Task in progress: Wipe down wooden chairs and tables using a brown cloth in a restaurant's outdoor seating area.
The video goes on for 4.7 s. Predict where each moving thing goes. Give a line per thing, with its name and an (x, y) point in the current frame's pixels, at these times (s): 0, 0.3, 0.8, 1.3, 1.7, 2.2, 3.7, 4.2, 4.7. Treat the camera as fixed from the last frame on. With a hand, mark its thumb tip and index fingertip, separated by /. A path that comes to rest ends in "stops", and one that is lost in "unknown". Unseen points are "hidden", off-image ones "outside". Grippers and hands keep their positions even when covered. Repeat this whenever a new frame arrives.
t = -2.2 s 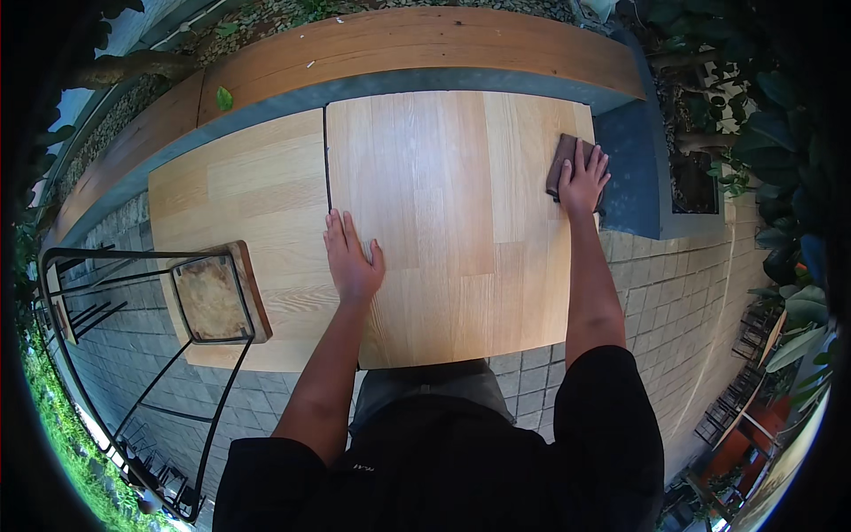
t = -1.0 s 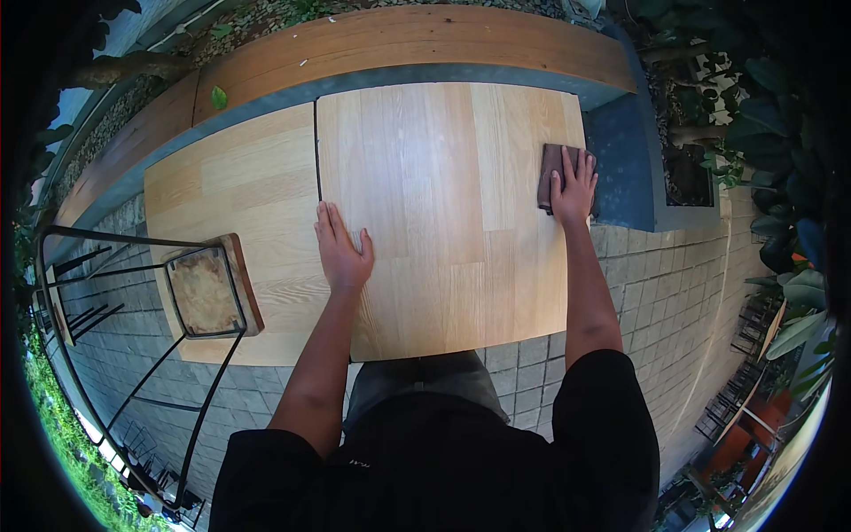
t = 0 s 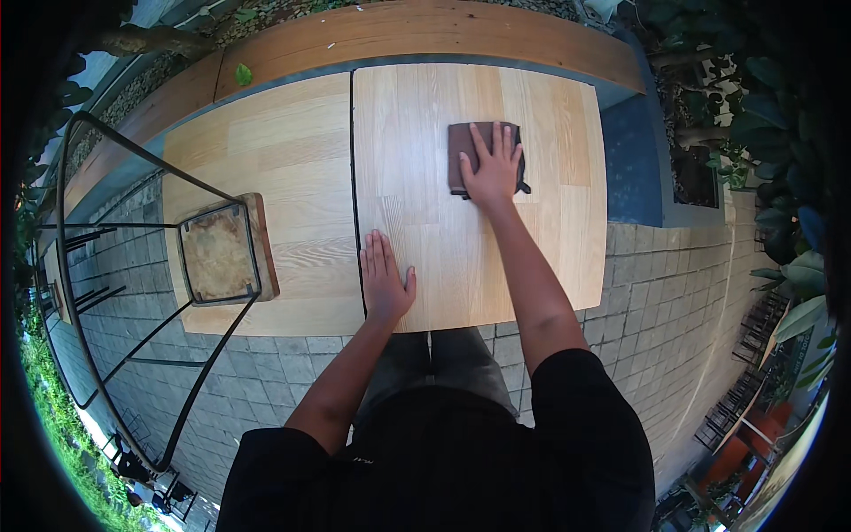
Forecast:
brown cloth: (484, 158) (587, 187) (433, 181) (517, 183) (593, 200) (409, 200) (402, 233) (594, 248) (452, 256)
left hand: (409, 268)/(382, 235) (411, 268)/(383, 234) (413, 266)/(385, 234) (400, 284)/(375, 256) (407, 283)/(376, 252) (394, 281)/(361, 255) (375, 282)/(354, 257) stops
right hand: (463, 154)/(473, 123) (582, 179)/(596, 158) (408, 175)/(423, 141) (487, 173)/(502, 142) (585, 186)/(604, 169) (372, 198)/(386, 160) (374, 246)/(372, 208) (579, 237)/(599, 216) (419, 242)/(438, 208)

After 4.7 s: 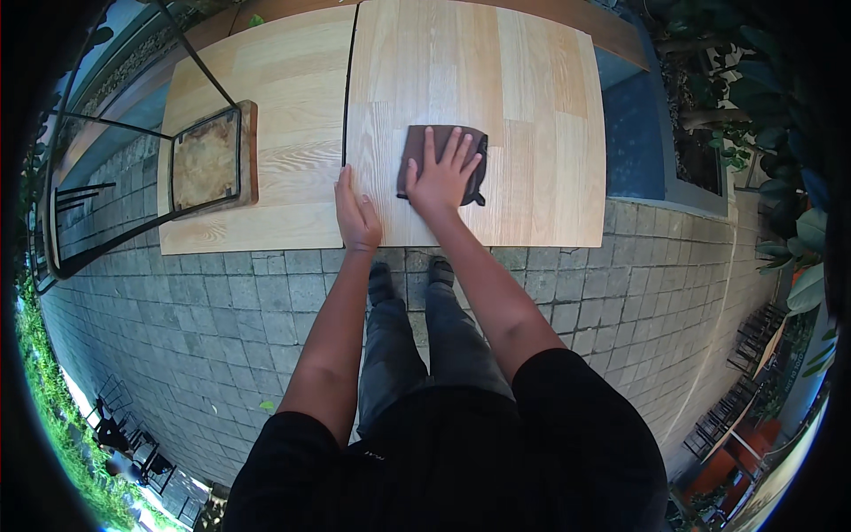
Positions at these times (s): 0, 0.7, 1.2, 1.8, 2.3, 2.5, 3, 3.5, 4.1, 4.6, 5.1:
brown cloth: (443, 164) (572, 197) (500, 212) (373, 236) (336, 250) (324, 192) (336, 186) (329, 188) stops
wooden stool with black metal legs: (211, 161) (211, 161) (211, 161) (211, 161) (211, 161) (211, 161) (211, 161) (188, 177) (198, 171) (145, 247) (168, 172)
left hand: (364, 195)/(346, 166) (370, 191)/(358, 166) (340, 198)/(339, 176) (305, 294)/(317, 289) (267, 292)/(280, 289) (252, 278)/(263, 276) (90, 281)/(94, 277) (55, 169)/(58, 179) (54, 191)/(62, 197) (122, 359)/(127, 364) (166, 334)/(170, 336)
right hand: (411, 159)/(432, 126) (558, 192)/(573, 165) (469, 207)/(496, 176) (354, 254)/(347, 220) (326, 237)/(335, 229) (307, 201)/(329, 159) (312, 191)/(327, 184) (151, 34)/(203, 27) (168, 81)/(206, 69) (258, 411)/(275, 411) (301, 351)/(312, 352)

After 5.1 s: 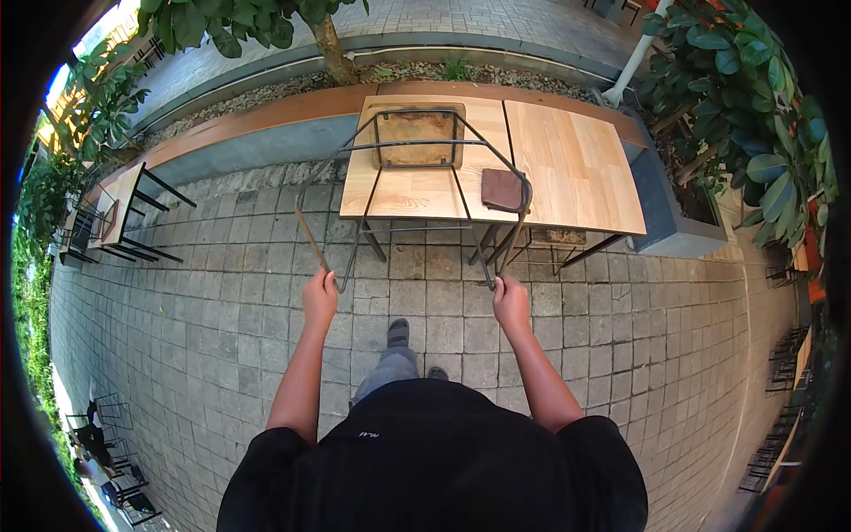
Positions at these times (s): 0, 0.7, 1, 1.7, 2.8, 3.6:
wooden stool with black metal legs: (418, 137) (424, 121) (424, 120) (424, 119) (421, 117) (436, 130)
left hand: (332, 270)/(329, 278) (356, 261)/(351, 264) (388, 277)/(387, 283) (384, 159)/(378, 165) (356, 167)/(352, 176) (357, 229)/(356, 230)
right hand: (496, 277)/(499, 284) (490, 267)/(494, 272) (459, 285)/(466, 297) (458, 175)/(463, 160) (471, 178)/(487, 190) (495, 127)/(475, 141)

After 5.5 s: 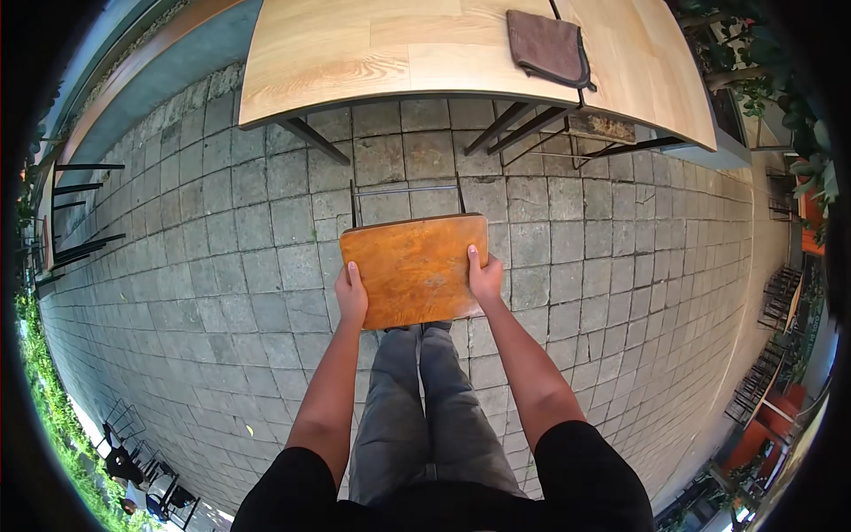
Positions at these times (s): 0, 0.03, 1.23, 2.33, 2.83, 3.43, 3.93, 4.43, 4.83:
brown cloth: (548, 48) (548, 48) (548, 48) (548, 48) (539, 53) (486, 92) (399, 254) (422, 289) (436, 238)
wooden stool with black metal legs: (416, 270) (416, 270) (408, 218) stops
left hand: (351, 263)/(360, 266) (353, 261)/(362, 265) (361, 244)/(356, 247) (491, 135)/(479, 137) (481, 120)/(468, 122) (418, 121)/(425, 139) (367, 240)/(382, 224) (392, 290)/(385, 267) (362, 227)/(351, 205)
right hand: (470, 247)/(469, 255) (469, 245)/(468, 254) (446, 267)/(464, 245) (543, 110)/(554, 114) (536, 81)/(553, 83) (487, 101)/(475, 102) (434, 233)/(428, 228) (440, 274)/(444, 267) (444, 242)/(459, 212)

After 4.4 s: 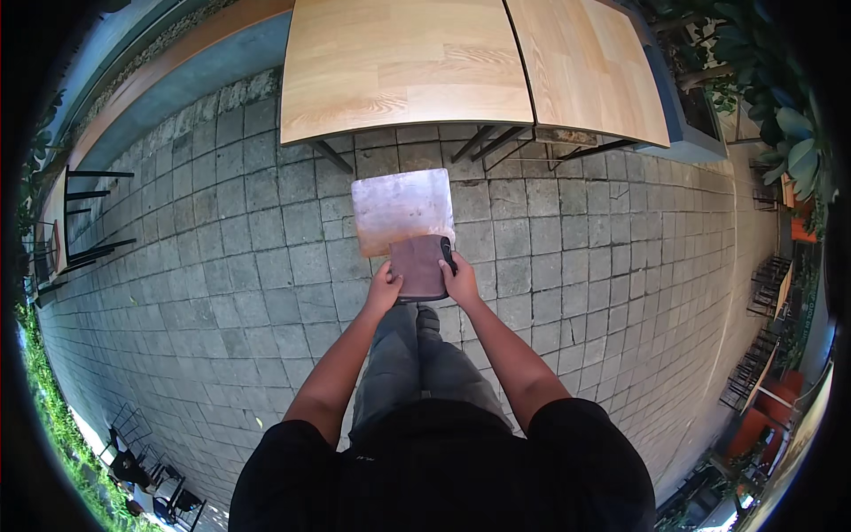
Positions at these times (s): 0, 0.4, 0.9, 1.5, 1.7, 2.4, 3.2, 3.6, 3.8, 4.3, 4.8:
brown cloth: (422, 267) (432, 229) (436, 208) (437, 215) (439, 237) (424, 185) (418, 195) (414, 181) (414, 213) (412, 229) (402, 187)
left hand: (396, 273)/(390, 255) (371, 222)/(361, 205) stops
right hand: (435, 257)/(438, 252) (437, 233)/(449, 209) (412, 209)/(418, 183) (418, 222)/(422, 194) (424, 249)/(426, 220) (400, 179)/(408, 155) (399, 193)/(403, 169) (392, 183)/(400, 163) (395, 218)/(398, 190) (395, 233)/(398, 207) (381, 183)/(390, 164)

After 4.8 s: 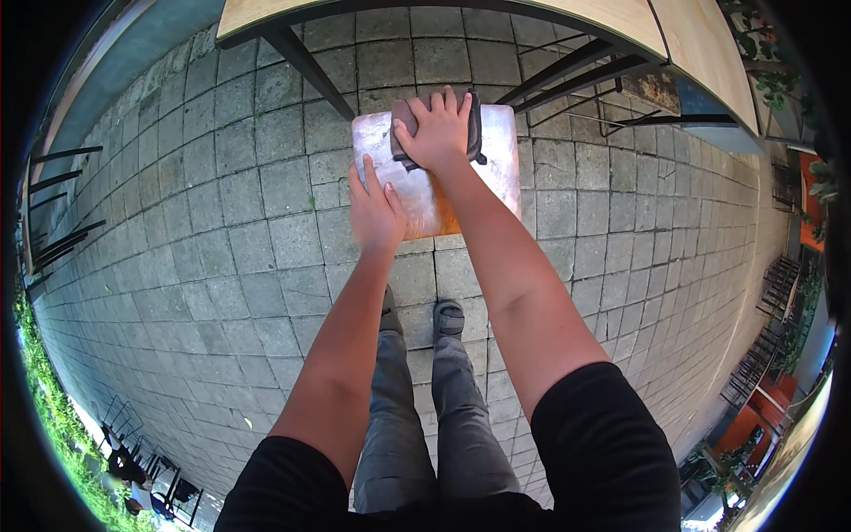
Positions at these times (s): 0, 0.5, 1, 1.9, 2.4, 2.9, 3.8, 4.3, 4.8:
brown cloth: (436, 129) (446, 207) (430, 154) (431, 217) (407, 134) (420, 227) (417, 183) (433, 175) (430, 154)
right hand: (399, 124)/(413, 97) (415, 214)/(418, 175) (393, 157)/(402, 114) (405, 233)/(401, 198) (372, 134)/(374, 97) (389, 244)/(381, 210) (386, 198)/(382, 156) (392, 182)/(396, 139) (391, 168)/(392, 124)

